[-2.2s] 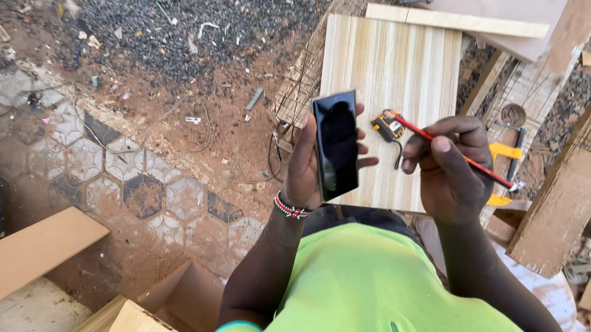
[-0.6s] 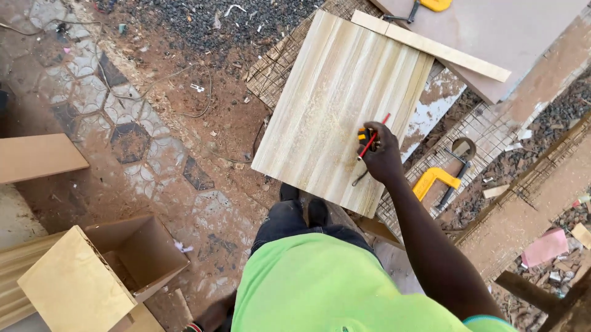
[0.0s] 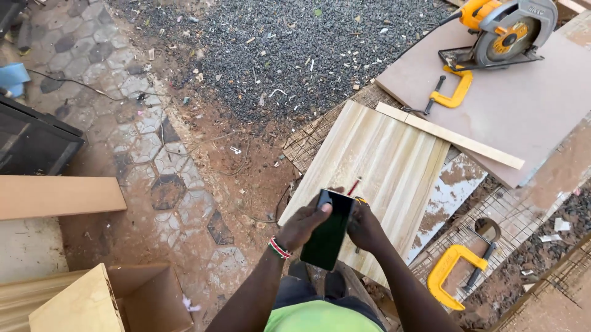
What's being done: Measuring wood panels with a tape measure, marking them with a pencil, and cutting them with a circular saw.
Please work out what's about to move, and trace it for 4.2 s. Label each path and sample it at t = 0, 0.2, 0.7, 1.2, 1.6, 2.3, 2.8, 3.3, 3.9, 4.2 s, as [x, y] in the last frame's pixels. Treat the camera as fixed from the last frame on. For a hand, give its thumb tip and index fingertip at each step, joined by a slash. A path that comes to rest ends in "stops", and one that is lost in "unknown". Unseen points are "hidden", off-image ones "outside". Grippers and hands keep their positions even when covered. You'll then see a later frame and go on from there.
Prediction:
black smartphone: [328, 230] [326, 218] [285, 219] [300, 234] [312, 268] [309, 292] hidden hidden hidden hidden
red pencil: [354, 187] [344, 202] [320, 238] [298, 271] [301, 268] [305, 261] [285, 236] [267, 213] [274, 218] [274, 221]
yellow and black tape measure: [361, 202] [358, 203] [350, 210] [350, 210] [350, 210] [350, 210] [350, 210] [352, 204] [543, 326] outside
left hand: [341, 204]/[344, 226] [325, 195]/[331, 211] [262, 196]/[283, 188] [308, 298]/[283, 294] [294, 301]/[283, 295] [305, 283]/[300, 283] [286, 268]/[293, 269] [271, 219]/[274, 222] [287, 218]/[282, 224] [286, 217]/[284, 221]
right hand: [342, 197]/[335, 194] [335, 198]/[328, 204] [278, 221]/[274, 207] [294, 239]/[288, 228] [302, 278]/[309, 261] [301, 299]/[310, 289] [299, 280]/[305, 266] [339, 213]/[350, 198] [525, 315]/[536, 313] outside

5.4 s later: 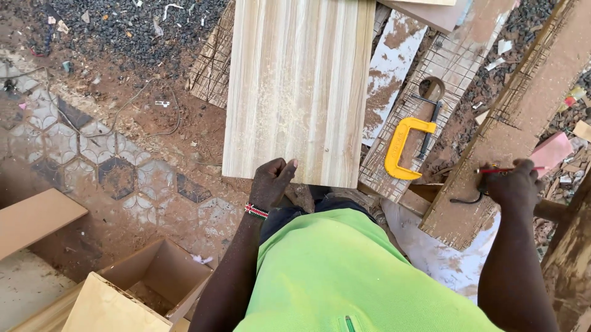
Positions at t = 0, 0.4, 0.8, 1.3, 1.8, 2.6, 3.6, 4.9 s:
red pencil: [508, 170] [425, 153] [307, 187] [248, 208] [245, 177] [360, 191] [357, 192] [357, 205]
yellow and black tape measure: [488, 180] [408, 163] [274, 216] [223, 205] [192, 181] [187, 167] [192, 176] [186, 179]
left hand: [295, 161]/[278, 177] [323, 158]/[328, 146] [314, 158]/[317, 176] [234, 164]/[252, 190] [211, 153]/[218, 164] [213, 167]/[213, 166] [216, 172]/[222, 179] [223, 174]/[217, 184]
right hand: [485, 171]/[509, 163] [402, 158]/[419, 142] [295, 176]/[297, 171] [226, 217]/[228, 198] [213, 173]/[218, 172] [359, 176]/[357, 180] [358, 177]/[358, 178] [353, 186]/[353, 186]

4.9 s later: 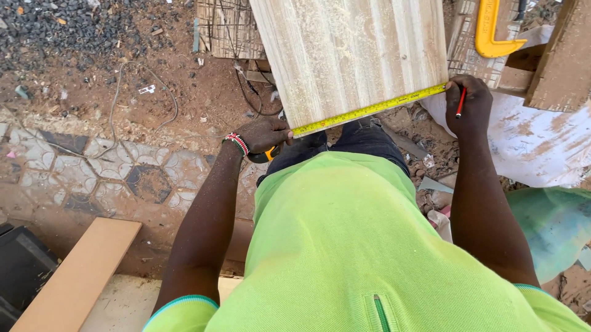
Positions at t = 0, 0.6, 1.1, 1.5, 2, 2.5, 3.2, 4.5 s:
red pencil: [461, 102] [459, 102] [430, 131] [414, 123] [430, 63] outside outside outside
yellow and black tape measure: [264, 153] [264, 153] [259, 11] outside [194, 63] [238, 154] [311, 151] [299, 150]
striped light wood panel: [351, 44] [351, 44] [351, 44] outside [330, 49] [306, 41] [366, 2] [363, 16]
left hand: [294, 132]/[289, 145] [290, 134]/[291, 144] outside outside [178, 19]/[193, 27] [217, 131]/[218, 125] [288, 128]/[296, 126] [314, 121]/[306, 125]
right hand: [451, 82]/[448, 83] [454, 82]/[450, 87] [407, 113]/[392, 121] [394, 106]/[384, 105] [390, 131]/[387, 132] [424, 1]/[428, 1] outside outside

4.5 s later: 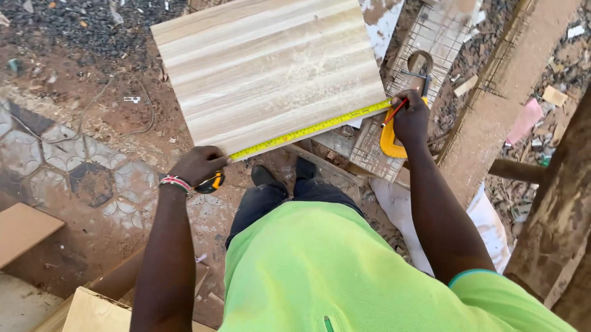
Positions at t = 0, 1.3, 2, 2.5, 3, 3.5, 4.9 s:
red pencil: [395, 112] [390, 132] [275, 153] [254, 161] [265, 165] [254, 160] [238, 149]
yellow and black tape measure: [211, 182] [195, 186] [197, 181] [199, 183] [200, 184] [186, 174] [190, 168]
left hand: [231, 161]/[227, 164] [219, 166]/[211, 168] [214, 165]/[212, 168] [217, 166]/[212, 166] [218, 166]/[213, 167] [205, 158]/[201, 159] [203, 152]/[200, 151]
right hand: [395, 96]/[396, 97] [366, 104]/[353, 116] [243, 157]/[243, 152] [232, 162]/[233, 160] [239, 159]/[243, 158] [227, 155]/[231, 153] [214, 148]/[216, 149]

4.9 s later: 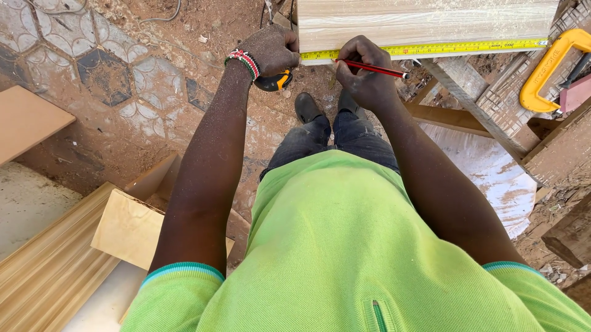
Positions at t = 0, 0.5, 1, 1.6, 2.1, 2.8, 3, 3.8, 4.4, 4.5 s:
red pencil: [371, 68] [372, 67] [372, 65] [372, 65] [373, 65] [376, 92] [379, 85] [371, 70] [414, 77] [403, 77]
right hand: [337, 61]/[341, 62] [337, 61]/[341, 63] [338, 61]/[342, 63] [336, 63]/[341, 64] [341, 72]/[340, 71] [343, 93]/[345, 95] [343, 79]/[347, 81] [337, 66]/[339, 67] [381, 47]/[376, 46] [390, 50]/[386, 40]

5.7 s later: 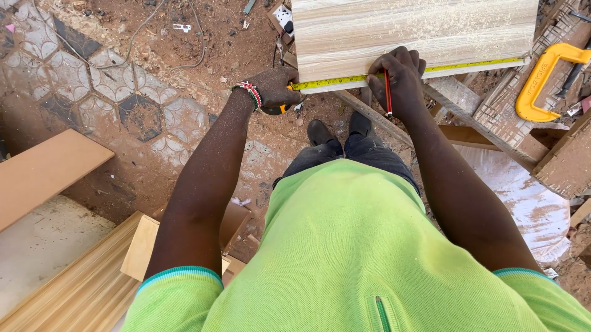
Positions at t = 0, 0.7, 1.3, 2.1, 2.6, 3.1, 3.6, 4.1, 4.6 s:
red pencil: [388, 91] [380, 94] [378, 95] [376, 95] [374, 93] [370, 87] stops
yellow and black tape measure: [276, 107] [277, 110] [281, 109] [285, 106] [289, 104] stops
left hand: [302, 98]/[296, 92] [305, 103]/[296, 94] [305, 93]/[294, 93] [309, 90]/[299, 90] [312, 91]/[305, 87] [311, 92]/[301, 91] [313, 92]/[300, 93] [309, 90]/[301, 92] [308, 91]/[303, 89]
right hand: [369, 81]/[372, 76] [365, 84]/[368, 79] [361, 85]/[364, 82] [357, 85]/[367, 76] [363, 84]/[368, 75] [368, 81]/[366, 81] stops

